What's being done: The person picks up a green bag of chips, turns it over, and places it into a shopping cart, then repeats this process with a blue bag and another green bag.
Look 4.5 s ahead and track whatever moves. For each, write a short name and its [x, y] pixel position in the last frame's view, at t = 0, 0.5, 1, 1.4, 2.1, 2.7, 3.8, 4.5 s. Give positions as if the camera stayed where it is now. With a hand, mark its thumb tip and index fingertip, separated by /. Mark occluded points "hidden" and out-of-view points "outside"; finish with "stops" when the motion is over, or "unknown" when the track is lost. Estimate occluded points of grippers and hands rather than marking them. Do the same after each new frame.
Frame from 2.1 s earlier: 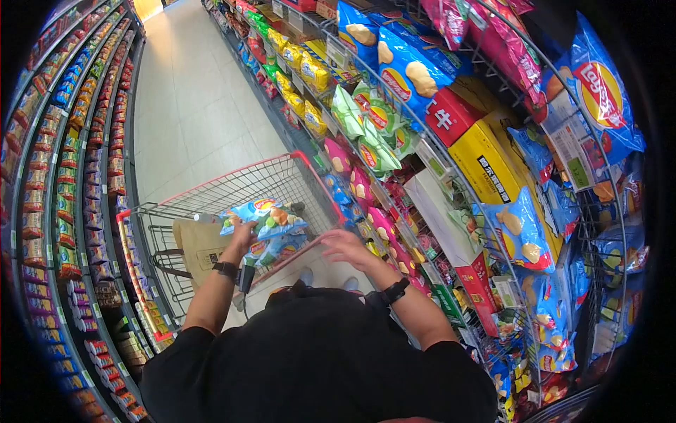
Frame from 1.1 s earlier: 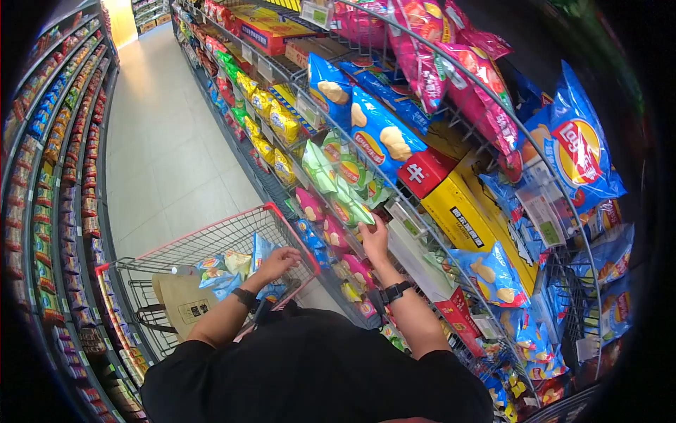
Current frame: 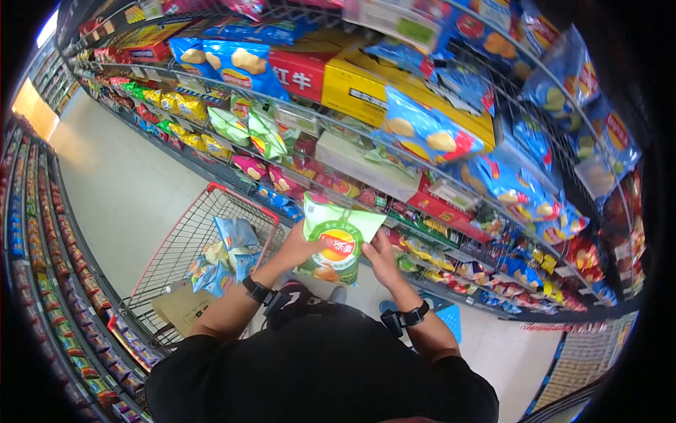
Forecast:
green Lay's chip bag: [338, 242] [362, 265] [386, 259] [379, 262] [380, 255] [357, 261] [375, 277] [375, 258]
left hand: [332, 242]/[329, 219] [363, 266]/[359, 243] [381, 278]/[375, 251] [374, 274]/[369, 255] [357, 265]/[349, 244] [362, 272]/[357, 254] [373, 283]/[368, 262] [371, 275]/[362, 251]
right hand: [360, 242]/[366, 222] [376, 271]/[371, 253] [405, 264]/[398, 252] [399, 267]/[388, 258] [395, 265]/[387, 253] [398, 270]/[404, 247] [399, 273]/[390, 257] [396, 269]/[388, 254]

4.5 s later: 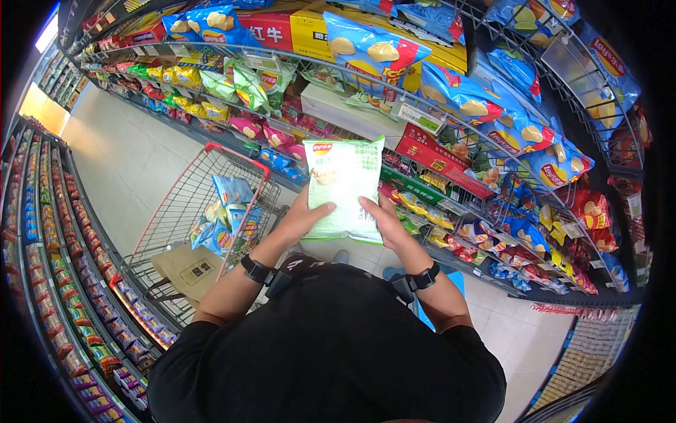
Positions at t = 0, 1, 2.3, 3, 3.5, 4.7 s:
green Lay's chip bag: [343, 190] [300, 190] [220, 211] stops
green Lay's chip bag: [249, 87] [249, 87] [239, 81] [258, 91] [265, 114] [353, 193]
left hand: [333, 203]/[329, 182] [299, 198]/[296, 185] [214, 209]/[213, 203] [220, 184]/[223, 179] [230, 151]/[229, 139] [341, 187]/[334, 171]
right hand: [361, 199]/[358, 187] [321, 209]/[327, 181] [237, 90]/[246, 65] [268, 92]/[272, 91] [290, 114]/[288, 111] [361, 197]/[357, 190]

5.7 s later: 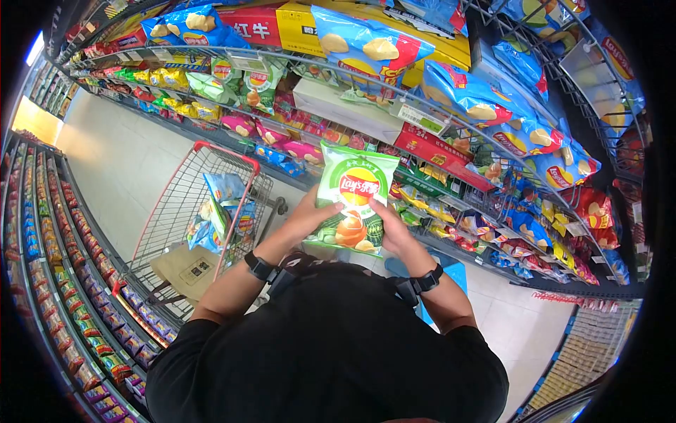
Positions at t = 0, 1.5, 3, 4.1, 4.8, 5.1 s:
green Lay's chip bag: [354, 199] [351, 201] [340, 197] [326, 181] [230, 171] [204, 180]
left hand: [342, 205]/[336, 187] [335, 203]/[335, 185] [325, 202]/[321, 190] [303, 193]/[288, 176] [208, 171]/[207, 166] [185, 184]/[183, 179]
right hand: [371, 199]/[359, 195] [367, 207]/[365, 187] [360, 210]/[354, 195] [328, 189]/[330, 177] [220, 183]/[219, 154] [222, 127]/[225, 99]

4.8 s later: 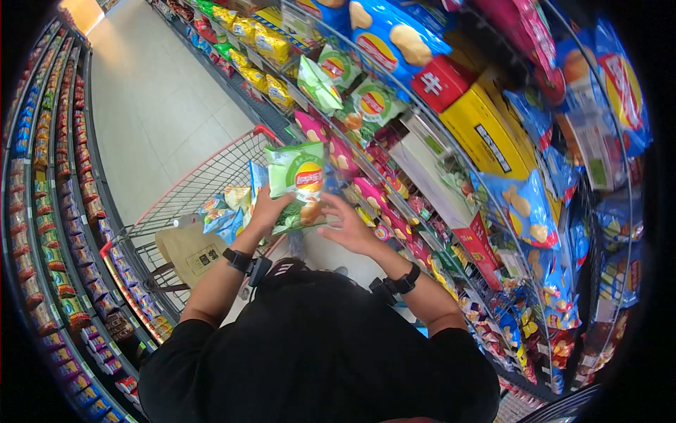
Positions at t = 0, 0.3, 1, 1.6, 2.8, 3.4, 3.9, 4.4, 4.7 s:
green Lay's chip bag: [297, 186] [256, 175] [227, 183] stops
green Lay's chip bag: [319, 86] [319, 86] [319, 88] [313, 74] [340, 199] [401, 246] [344, 210] [311, 191] [320, 175]
left hand: [293, 196]/[288, 184] [246, 185]/[241, 174] [266, 191]/[267, 181] [282, 177]/[286, 168] [335, 195]/[336, 171] [389, 248]/[383, 222] [328, 216]/[325, 194] [293, 199]/[288, 181] [303, 202]/[303, 176]
right hand: [321, 233]/[325, 194] [337, 162]/[354, 131] [327, 124]/[341, 96] [321, 90]/[331, 79] [351, 208]/[361, 187] [415, 236]/[407, 225] [359, 217]/[352, 205] [322, 207]/[323, 194] [323, 203]/[338, 176]

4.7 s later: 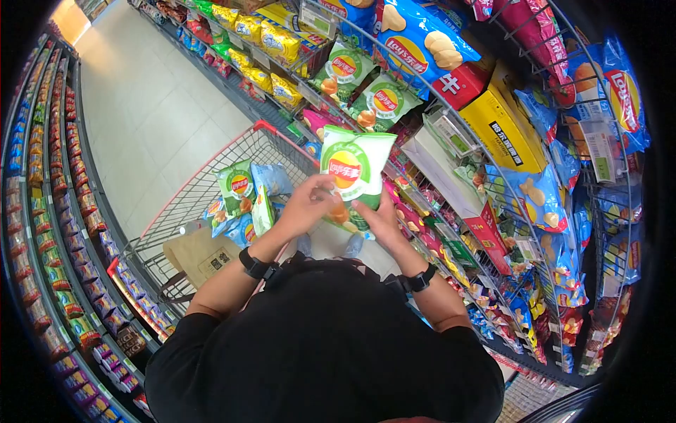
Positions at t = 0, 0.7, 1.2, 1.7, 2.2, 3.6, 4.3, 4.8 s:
green Lay's chip bag: [352, 176] [343, 203] [348, 209] [340, 189] [346, 181] [251, 202] [235, 209] [235, 209]
left hand: [334, 203]/[332, 177] [332, 209]/[336, 189] [331, 218]/[338, 193] [321, 182]/[325, 173] [326, 196]/[327, 182] [252, 210]/[243, 188] unknown
right hand: [354, 203]/[365, 176] [366, 203]/[377, 174] [359, 208]/[364, 187] [351, 206]/[348, 192] [356, 198]/[350, 189] [388, 135]/[413, 117] [394, 104]/[414, 101] [398, 110]/[402, 112]

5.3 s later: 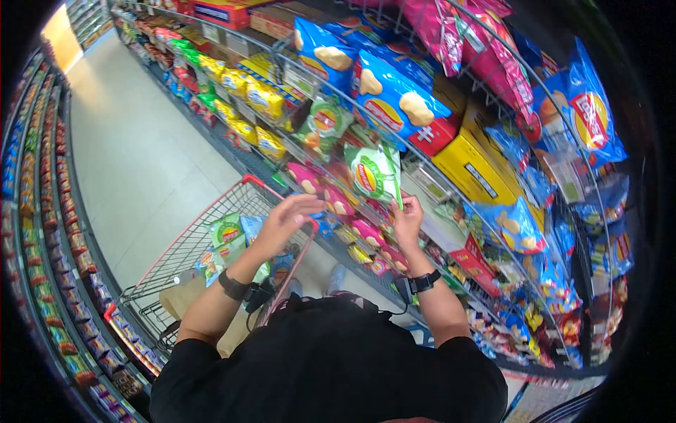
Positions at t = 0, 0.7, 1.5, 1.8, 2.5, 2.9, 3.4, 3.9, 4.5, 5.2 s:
green Lay's chip bag: [375, 172] [386, 268] [436, 316] [439, 312] [434, 301] [435, 300] [449, 287] [435, 297] [443, 310] [447, 310]
left hand: [305, 216]/[316, 198] [361, 283]/[357, 241] [424, 312]/[423, 296] [427, 304]/[426, 289] [419, 302]/[409, 288] [419, 305]/[406, 288] [422, 309]/[423, 287] [417, 303]/[415, 285] [430, 311]/[425, 288] [433, 314]/[431, 292]
right hand: [393, 200]/[398, 203] [416, 260]/[423, 260] [438, 309]/[436, 289] [444, 307]/[437, 291] [436, 309]/[427, 297] [439, 307]/[429, 295] [436, 303]/[444, 283] [446, 304]/[453, 279] [443, 306]/[448, 285] [450, 303]/[448, 286]

